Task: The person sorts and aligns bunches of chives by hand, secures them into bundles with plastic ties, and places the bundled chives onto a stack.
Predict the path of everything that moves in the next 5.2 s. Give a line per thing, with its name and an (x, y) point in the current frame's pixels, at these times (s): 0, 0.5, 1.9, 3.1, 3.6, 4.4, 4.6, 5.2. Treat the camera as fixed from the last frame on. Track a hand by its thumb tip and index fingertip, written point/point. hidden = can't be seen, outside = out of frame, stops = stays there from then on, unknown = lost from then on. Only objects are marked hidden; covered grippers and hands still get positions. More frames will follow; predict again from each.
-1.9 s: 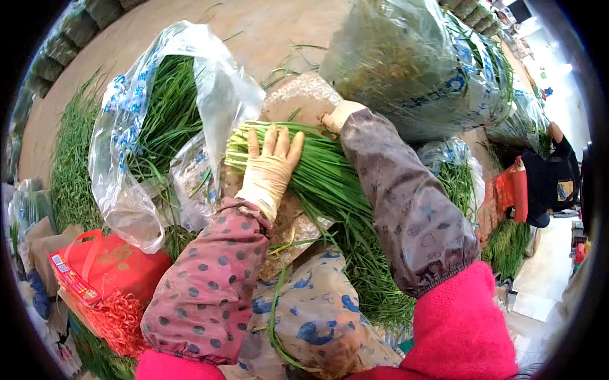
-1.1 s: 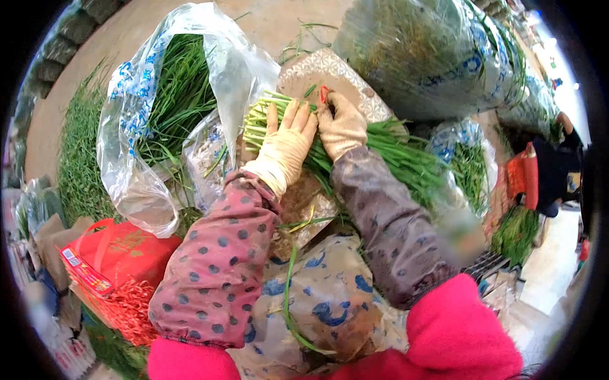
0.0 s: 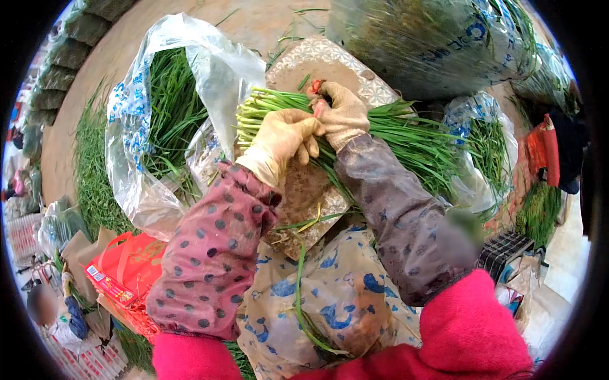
thick bunch of chives: (352, 131) (353, 129) (322, 137) (327, 165) (441, 135) (340, 134) (338, 132) (327, 127)
red plastic tie: (315, 91) (311, 99) hidden (311, 157) (318, 180) (290, 153) (285, 146) (273, 138)
left hand: (319, 121)/(323, 131) (312, 116)/(316, 122) (322, 135)/(317, 85) (305, 162)/(307, 160) (326, 196)/(323, 190) (298, 160)/(296, 152) (296, 160)/(290, 149) (304, 170)/(277, 131)
right hand: (315, 94)/(317, 91) (314, 102)/(315, 97) (334, 96)/(335, 90) (376, 194)/(383, 145) unknown

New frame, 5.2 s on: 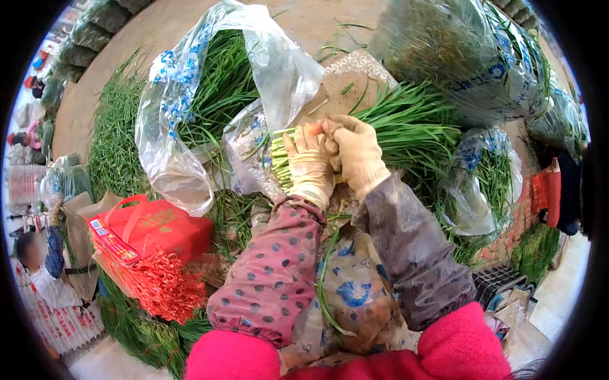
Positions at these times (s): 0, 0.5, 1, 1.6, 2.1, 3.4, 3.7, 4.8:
thick bunch of chives: (366, 128) (376, 133) (388, 126) (328, 195) (269, 306) (296, 340) (305, 344) (309, 374)
red plastic tie: (319, 128) (342, 172) (348, 186) (276, 286) (259, 365) outside outside outside
left hand: (336, 164)/(320, 125) (332, 170)/(320, 121) (360, 164)/(360, 94) (308, 265)/(275, 185) (271, 357)/(225, 306) (271, 367)/(251, 348) (278, 367)/(271, 355) (291, 375)/(306, 376)
right hand: (326, 120)/(319, 124) (345, 195)/(338, 195) (375, 276)/(373, 261) (426, 288)/(419, 275) (309, 368)/(303, 354) outside outside (365, 364)/(358, 362)

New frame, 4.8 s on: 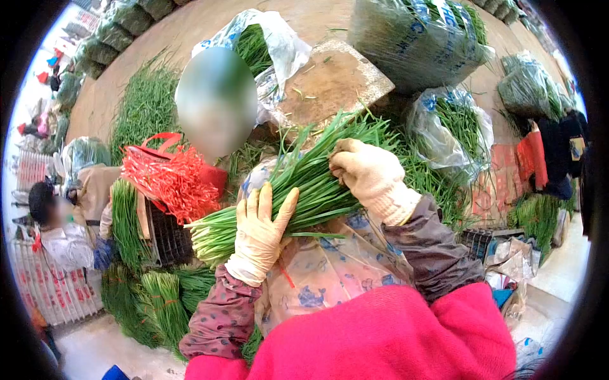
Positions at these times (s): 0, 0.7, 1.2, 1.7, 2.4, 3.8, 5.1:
thick bunch of chives: (300, 195) (321, 181) (280, 214) (279, 214) (234, 203) (185, 335) (213, 322)
red plastic tie: (284, 272) (284, 259) (264, 225) (282, 212) hidden (214, 313) (236, 309)
left hand: (286, 235)/(297, 189) (261, 229)/(265, 195) (152, 265)/(163, 250) (252, 239)/(253, 225) (215, 235)/(188, 204) (222, 328)/(204, 315) (231, 314)/(219, 310)
right hand: (343, 169)/(337, 165) (326, 214)/(302, 162) (348, 219)/(331, 170) (380, 194)/(361, 140) (274, 220)/(240, 162) (266, 209)/(244, 191) (266, 210)/(248, 192)

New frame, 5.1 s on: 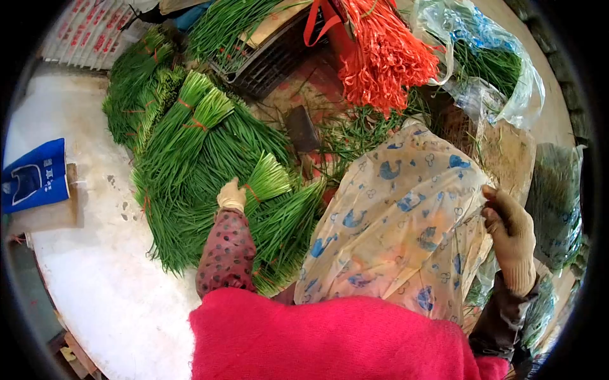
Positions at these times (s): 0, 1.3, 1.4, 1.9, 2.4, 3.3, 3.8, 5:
thick bunch of chives: (243, 199) (257, 171) stops
left hand: (245, 193)/(235, 177) (248, 157)/(230, 145) (247, 156)/(231, 144) (243, 150)/(236, 141) (240, 152)/(235, 142) (219, 129)/(219, 128) (235, 151)/(227, 154) (324, 84)/(315, 71)
right hand: (487, 219)/(490, 190) (433, 234)/(428, 200) (432, 233)/(427, 200) (428, 229)/(423, 199) (426, 227)/(422, 199) (424, 221)/(420, 197) (428, 219)/(424, 197) (445, 241)/(443, 216)

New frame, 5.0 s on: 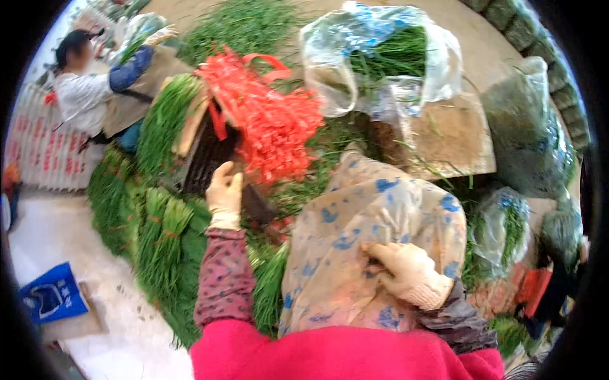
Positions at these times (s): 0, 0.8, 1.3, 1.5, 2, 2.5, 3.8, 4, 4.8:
red plastic tie: hidden (231, 155) (261, 198) (377, 165) (448, 141) (418, 152) stops
loose handful of chives: hidden hidden hidden hidden hidden hidden (389, 43) (389, 43) (376, 51)
left hand: (240, 176)/(230, 166) (234, 171)/(230, 166) (289, 189)/(301, 183) (426, 125)/(430, 128) (458, 124)/(457, 124) (441, 86)/(450, 71) (331, 52)/(330, 49) (321, 27)/(310, 13) (330, 68)/(326, 44)
right hand: (380, 272)/(370, 251) (418, 213)/(414, 199) (440, 180)/(439, 174) (454, 177)/(453, 168) (445, 199)/(444, 198) (446, 189)/(440, 179) (388, 62)/(392, 44) (386, 63)/(387, 41) (385, 61)/(381, 52)

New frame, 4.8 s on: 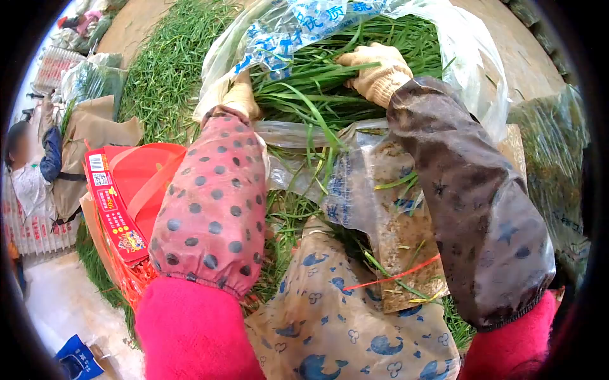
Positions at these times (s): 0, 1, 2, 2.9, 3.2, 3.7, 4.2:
loose handful of chives: (309, 85) (380, 76) (367, 92) (424, 75) (566, 120) (548, 273) hidden
left hand: (261, 107)/(249, 66) (312, 167)/(311, 141) (290, 137)/(275, 109) (291, 103)/(308, 83) (296, 130)/(297, 92) (412, 317)/(418, 259) (504, 354)/(509, 314)
right hand: (352, 81)/(343, 61) (301, 108)/(292, 118) (317, 115)/(316, 117) (361, 97)/(353, 97) (447, 104)/(409, 102) (449, 235)/(445, 231) outside/(485, 356)

